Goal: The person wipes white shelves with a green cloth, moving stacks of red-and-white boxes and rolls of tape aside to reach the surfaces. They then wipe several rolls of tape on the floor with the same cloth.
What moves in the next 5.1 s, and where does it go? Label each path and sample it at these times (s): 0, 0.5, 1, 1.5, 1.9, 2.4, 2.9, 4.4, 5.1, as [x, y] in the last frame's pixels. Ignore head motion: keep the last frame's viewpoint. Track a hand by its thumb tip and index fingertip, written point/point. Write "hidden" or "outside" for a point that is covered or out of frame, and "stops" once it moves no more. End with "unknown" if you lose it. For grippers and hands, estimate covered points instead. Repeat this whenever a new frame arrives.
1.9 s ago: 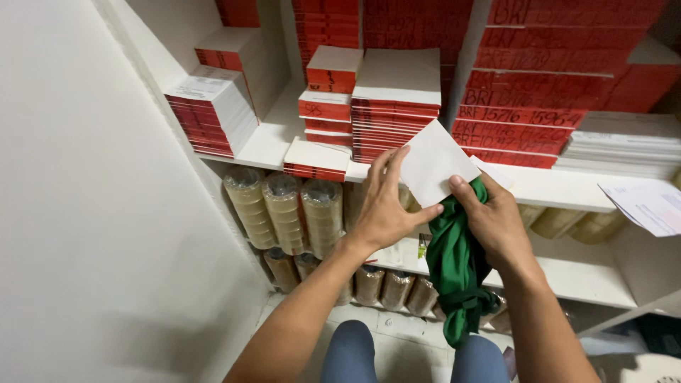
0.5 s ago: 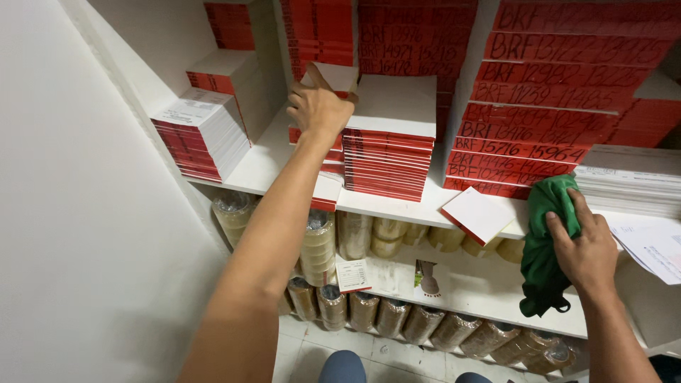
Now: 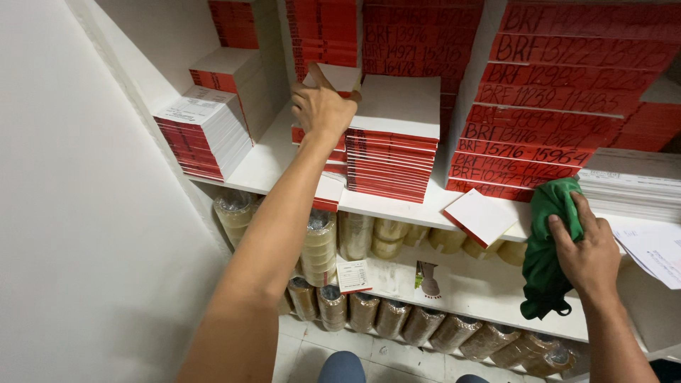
green cloth: [549, 245] [549, 247] [550, 247] [551, 247] [547, 248] [546, 249] [546, 249] [535, 249] [516, 223]
white notepad with red spine: [480, 216] [480, 216] [480, 216] [480, 216] [480, 216] [480, 216] [480, 216] [496, 227] [480, 220]
left hand: [358, 98]/[313, 75] [346, 111]/[311, 84] [348, 112]/[302, 80] [348, 112]/[312, 112] [345, 120]/[290, 82] [336, 104]/[309, 116] [315, 108]/[313, 117] [490, 272]/[484, 214] [483, 214]/[480, 219]
right hand: [555, 226]/[576, 198] [554, 225]/[576, 199] [553, 226]/[576, 198] [553, 226]/[575, 198] [551, 230]/[574, 200] [552, 227]/[576, 199] [551, 230]/[571, 200] [517, 229]/[512, 199] [512, 258]/[504, 217]

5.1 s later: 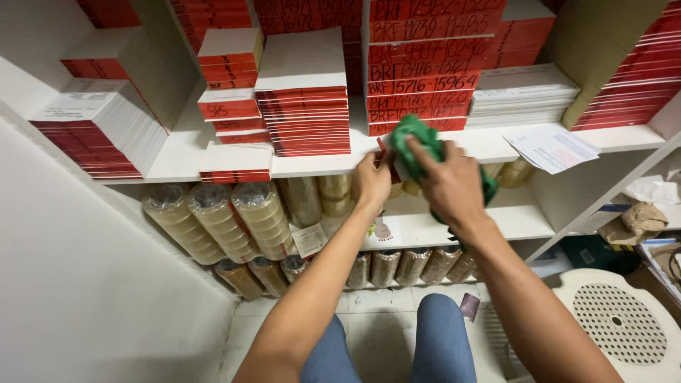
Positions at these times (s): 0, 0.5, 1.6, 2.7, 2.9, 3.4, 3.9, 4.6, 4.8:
green cloth: [420, 151] [426, 160] [418, 164] [415, 164] [414, 162] [403, 199] [357, 256] [375, 249] [380, 228]
white notepad with red spine: [389, 155] [362, 141] [223, 39] [218, 35] [215, 37] hidden hidden hidden hidden
printed receipt pad: [310, 239] [310, 239] [310, 239] [310, 239] [310, 239] [310, 239] [306, 239] [328, 247] [363, 229]
left hand: [394, 150]/[393, 156] [352, 164]/[347, 153] [225, 69]/[231, 45] [194, 70]/[212, 39] [208, 59]/[205, 42] [278, 219]/[280, 210] [303, 244]/[305, 256] [320, 243]/[317, 241] [359, 226]/[357, 219]
right hand: [424, 183]/[409, 148] [421, 167]/[416, 137] [405, 172]/[410, 139] [405, 172]/[409, 139] [406, 171]/[409, 138] [402, 209]/[408, 187] [357, 264]/[352, 240] [371, 259]/[367, 232] [382, 251]/[374, 220]

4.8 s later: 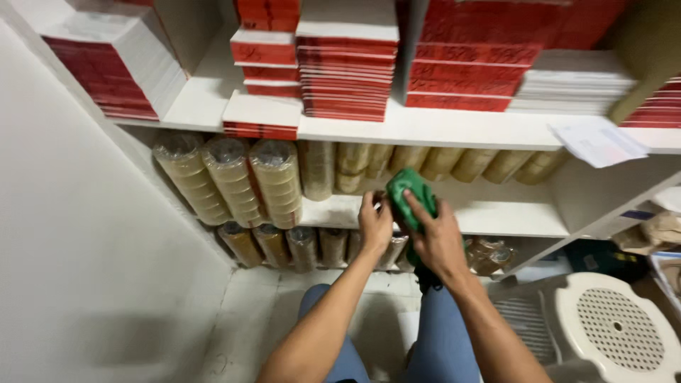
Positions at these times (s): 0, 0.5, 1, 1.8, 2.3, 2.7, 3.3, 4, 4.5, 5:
green cloth: [411, 207] [508, 184] [514, 228] [514, 294] [501, 238] [471, 208] [449, 177] [452, 219] [452, 216] [477, 158]
printed receipt pad: [387, 207] [484, 197] [496, 222] [528, 244] [499, 231] [459, 216] [439, 169] [451, 146] [448, 109] [289, 3]
left hand: [385, 204]/[384, 196] [463, 180]/[461, 181] [493, 198]/[495, 198] [512, 221]/[519, 225] [492, 199]/[533, 208] [451, 183]/[487, 192] [432, 133]/[454, 138] [435, 114]/[422, 123] [439, 173]/[415, 98] [315, 61]/[245, 9]
right hand: [409, 232]/[406, 199] [515, 226]/[515, 177] [518, 274]/[518, 225] [534, 289]/[571, 257] [512, 268]/[521, 228] [484, 248]/[475, 203] [463, 207]/[449, 161] [441, 189]/[455, 154] [450, 133]/[447, 122] [476, 120]/[490, 96]

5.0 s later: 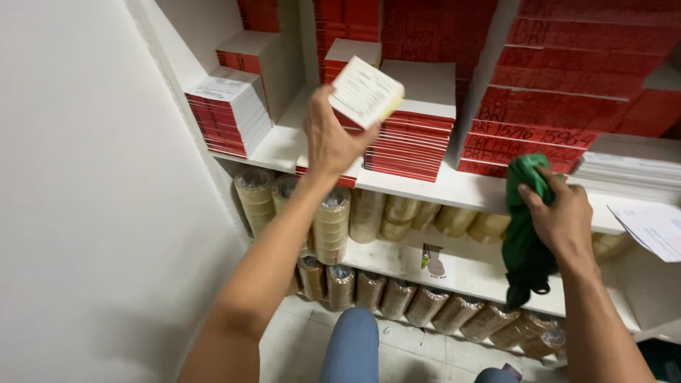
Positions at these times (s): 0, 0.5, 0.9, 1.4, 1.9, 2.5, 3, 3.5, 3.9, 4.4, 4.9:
green cloth: [527, 229] [519, 229] [516, 229] [512, 228] [522, 226] [507, 286] [507, 276] [505, 270] stops
printed receipt pad: [366, 93] [356, 40] [360, 42] [358, 42] [366, 46] hidden hidden hidden hidden hidden hidden
left hand: [380, 133]/[332, 93] [381, 62]/[325, 31] [386, 56]/[332, 27] [381, 60]/[329, 27] [433, 155]/[427, 130] [454, 242]/[472, 202] [457, 235]/[473, 200] [450, 217]/[471, 193] [444, 207]/[465, 191] [475, 205]/[473, 183] [505, 215]/[477, 177]
right hand: [525, 195]/[541, 174] [516, 208]/[532, 183] [513, 208]/[529, 182] [498, 214]/[523, 183] [519, 230]/[558, 205] [533, 270]/[570, 279] [521, 313]/[546, 304] [556, 348]/[571, 329] [585, 328]/[594, 307] [619, 308]/[607, 297] outside

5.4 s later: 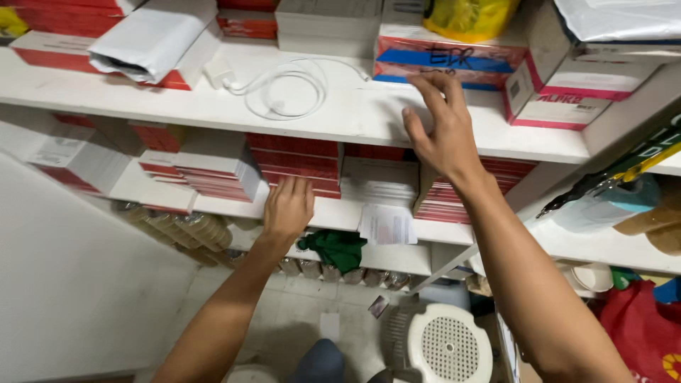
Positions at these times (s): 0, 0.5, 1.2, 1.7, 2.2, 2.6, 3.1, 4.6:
left hand: [309, 193]/[309, 181] [302, 145]/[273, 100] [304, 144]/[268, 96] [309, 152]/[281, 121] [298, 240]/[298, 224] [307, 261]/[308, 259] [313, 261]/[314, 249] [302, 285]/[303, 269]
right hand: [408, 114]/[411, 84] [376, 126]/[395, 83] [379, 134]/[392, 91] [393, 216]/[386, 196] [365, 257]/[367, 239] [363, 266]/[364, 250] [369, 271]/[372, 250] [367, 293]/[364, 274]

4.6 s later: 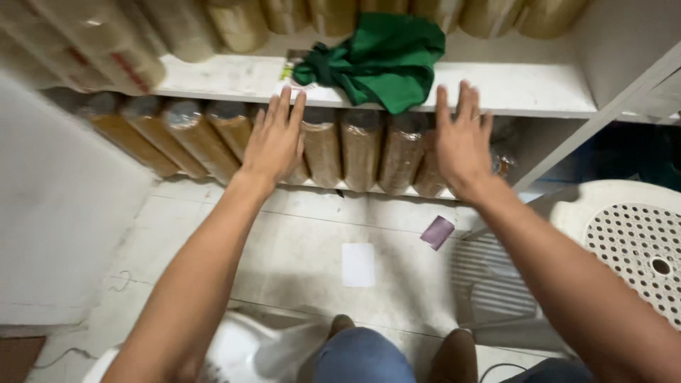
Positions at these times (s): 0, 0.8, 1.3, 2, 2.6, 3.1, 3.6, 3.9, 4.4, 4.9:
white plastic stool: [236, 355] [236, 355] [235, 373] [81, 330] [24, 368] [36, 355] [10, 364] [23, 347] stops
left hand: [301, 141]/[302, 99] outside outside outside outside outside outside [28, 309]/outside [284, 193]/[283, 175] [265, 151]/[266, 139]
right hand: [448, 146]/[443, 95] [169, 324]/[178, 260] outside/[203, 345] [28, 350]/[79, 301] [1, 370]/[43, 319] [142, 267]/[145, 220] [441, 122]/[454, 91] [401, 99]/[417, 60] [376, 113]/[401, 62] [389, 137]/[392, 87]

